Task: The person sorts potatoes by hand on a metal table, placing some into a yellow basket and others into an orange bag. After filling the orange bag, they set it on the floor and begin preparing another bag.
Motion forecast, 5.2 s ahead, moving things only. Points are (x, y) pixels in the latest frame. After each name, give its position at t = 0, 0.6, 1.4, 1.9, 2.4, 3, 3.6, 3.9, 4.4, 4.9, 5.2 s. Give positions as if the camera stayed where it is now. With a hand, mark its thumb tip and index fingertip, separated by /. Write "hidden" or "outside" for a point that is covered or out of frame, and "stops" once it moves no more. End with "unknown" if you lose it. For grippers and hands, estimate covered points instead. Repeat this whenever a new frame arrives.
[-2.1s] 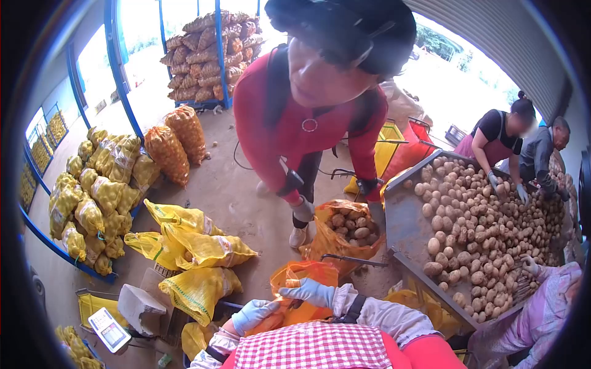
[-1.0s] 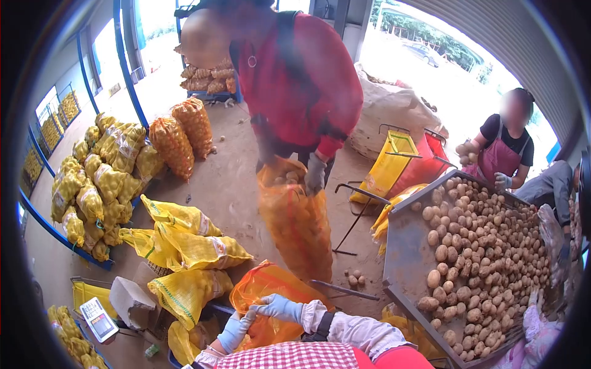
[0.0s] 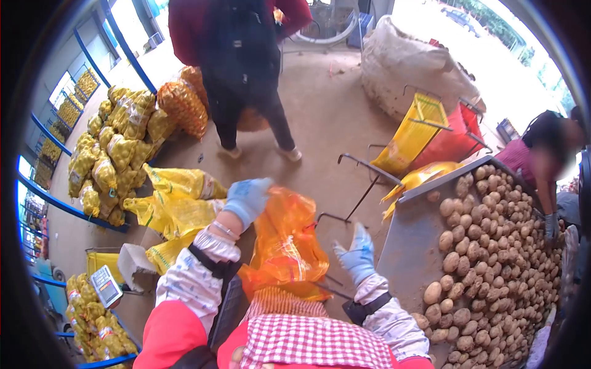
orange mesh bag: (284, 244) (311, 248) (320, 229) (341, 235) (354, 243) (351, 216) (346, 210) (345, 200) (338, 210) (343, 209) (336, 216)
left hand: (267, 192)/(269, 187) (308, 209)/(312, 206) (302, 186)/(310, 185) (330, 202)/(334, 205) (352, 228)/(356, 222) (356, 167)/(350, 166) (336, 172)/(341, 174) (323, 169)/(329, 170) (325, 175)/(328, 176) (312, 243)/(315, 232) (299, 262)/(305, 259)
right hand: (332, 244)/(356, 218) (343, 230)/(345, 217) (375, 221)/(376, 212) (390, 217)/(384, 213) (388, 217)/(388, 214) (387, 207)/(387, 205) (377, 209)/(377, 205) (387, 180)/(386, 180) (378, 200)/(376, 200) (366, 228)/(373, 224) (336, 245)/(362, 241)

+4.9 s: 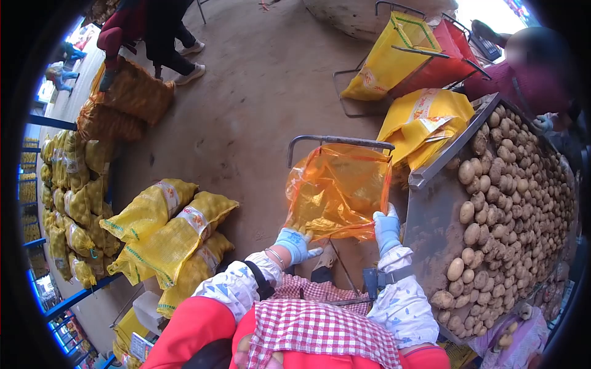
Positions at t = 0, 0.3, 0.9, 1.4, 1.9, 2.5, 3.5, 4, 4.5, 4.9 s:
orange mesh bag: (338, 192) (333, 209) (347, 222) (351, 238) (356, 240) (355, 240) (357, 241) (358, 223) (368, 216) (368, 216)
metal bag stand: (338, 212) (338, 212) (336, 220) (345, 236) (350, 236) (349, 239) (350, 242) (356, 226) (363, 219) (363, 219)
left hand: (316, 249)/(313, 230) (312, 282)/(316, 273) (347, 299)/(357, 276) (322, 300)/(327, 292) (323, 295)/(328, 291) (321, 306)/(325, 299) (338, 306)/(361, 292) (350, 288)/(370, 272) (365, 297)/(382, 277) (420, 290)/(443, 261)
right hand: (373, 212)/(379, 201) (344, 246)/(373, 229) (373, 274)/(378, 269) (366, 288)/(378, 281) (374, 289)/(369, 281) (363, 282)/(359, 279) (434, 317)/(440, 311) (429, 305)/(443, 298) (430, 305)/(449, 296) (438, 301)/(452, 292)

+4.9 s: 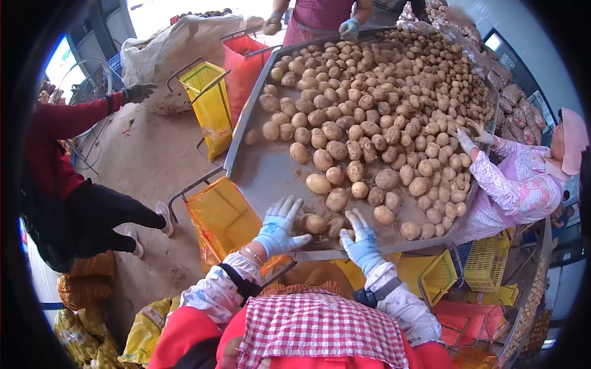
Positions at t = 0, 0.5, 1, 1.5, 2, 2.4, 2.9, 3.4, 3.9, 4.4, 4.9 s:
smooth pale potato: hidden (339, 193) (377, 172) (395, 186) (382, 204) (385, 181) (393, 186) (393, 179) (407, 200) (431, 246) (441, 284)
oval tan potato: hidden hidden hidden hidden hidden (382, 163) (393, 167) (380, 186) (417, 187) (443, 233) (451, 276)
left hand: (306, 235)/(297, 199) (313, 207)/(294, 179) (309, 202)/(294, 178) (323, 192)/(319, 168) (257, 142)/(256, 127) (344, 137)/(341, 118) (325, 118)/(320, 105) (319, 171)/(316, 146) (349, 176)/(347, 147) (360, 202)/(362, 175) (372, 211)/(381, 185)
right hand: (346, 230)/(353, 212) (337, 205)/(339, 182) (390, 169)/(368, 164) (406, 172)/(387, 178) (375, 201)/(372, 202) (390, 155)/(370, 160) (400, 160)/(378, 163) (386, 175)/(389, 178) (430, 181)/(409, 177) (453, 229)/(435, 231) (460, 274)/(448, 271)

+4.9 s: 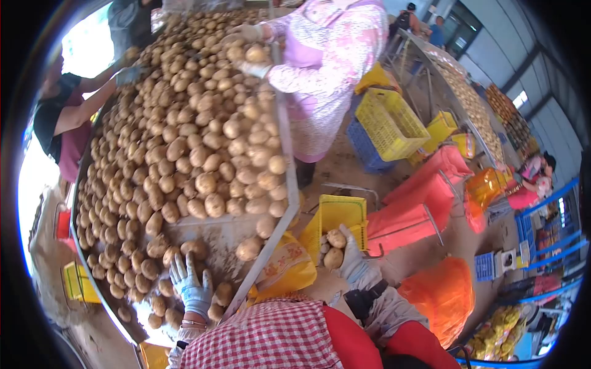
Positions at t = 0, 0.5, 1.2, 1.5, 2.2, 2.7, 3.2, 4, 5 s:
large muddy potato: hidden hidden hidden hidden (211, 285) (202, 291) (220, 241) (244, 257) hidden
left hand: (207, 275)/(186, 253) (202, 264)/(181, 244) (193, 280)/(171, 262) (172, 316)/(150, 316) (195, 299)/(167, 283) (186, 305)/(162, 292) (182, 272)/(164, 257) (199, 269)/(179, 254) (188, 276)/(168, 261)
right hand: (346, 224)/(326, 239) (450, 210)/(438, 208) (250, 167)/(253, 141) (245, 169)/(251, 159) (213, 256)/(201, 234) (209, 302)/(183, 286) (217, 215)/(203, 229) (236, 258)/(236, 254) (194, 200)/(186, 209)

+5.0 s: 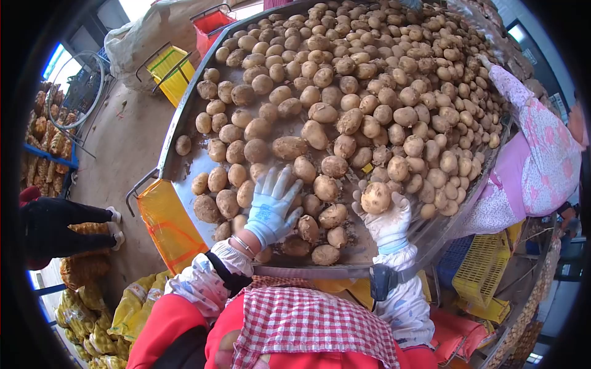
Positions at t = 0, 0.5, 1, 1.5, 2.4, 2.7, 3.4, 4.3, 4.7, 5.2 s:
round tan potato: (376, 198) (366, 247) (363, 251) (364, 256) hidden hidden hidden hidden hidden hidden
left hand: (299, 212)/(300, 181) (379, 225)/(380, 222) (367, 230)/(375, 224) (371, 267)/(379, 233) (296, 214)/(293, 185) (249, 220)/(243, 193) (261, 153)/(251, 119) (266, 110)/(268, 94) (277, 91)/(273, 72) (260, 113)/(264, 97)
right hand: (397, 188)/(375, 176) (371, 225)/(359, 220) (378, 229)/(362, 225) (381, 236)/(353, 230) (380, 247)/(400, 224) (301, 248)/(298, 218) (300, 181)/(304, 150) (335, 165)/(334, 154) (327, 135)/(325, 129) (337, 166)/(330, 166)

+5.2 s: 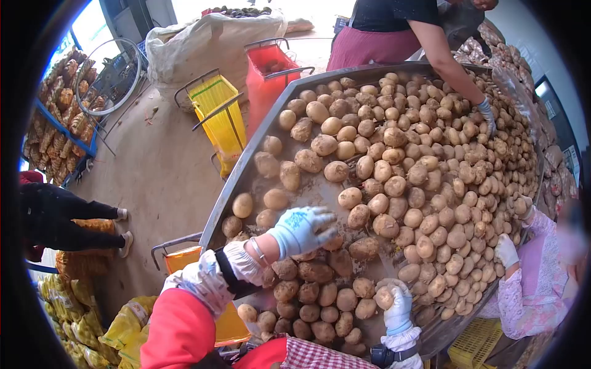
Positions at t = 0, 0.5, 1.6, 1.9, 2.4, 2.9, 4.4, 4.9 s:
pinkish brown potato: (385, 297) (385, 293) (390, 305) (389, 315) (386, 341) (384, 348) outside hidden
round brown potato: (358, 217) (373, 198) (402, 283) (404, 291) (401, 317) (399, 325) (439, 361) hidden
large rough potato: hidden hidden (337, 195) (378, 287) (377, 319) (375, 331) outside hidden
left hand: (331, 222)/(336, 201) (377, 196)/(377, 181) (326, 172)/(344, 186) (378, 267)/(376, 271) (390, 296)/(398, 298) (387, 329)/(395, 322) (388, 365)/(393, 362) (306, 311)/(303, 289)
right hand: (392, 285)/(385, 283) (407, 266)/(380, 259) (425, 278)/(390, 276) (430, 293)/(394, 276) (428, 320)/(395, 305) (423, 325)/(394, 315) outside/(431, 358) outside/(435, 366)

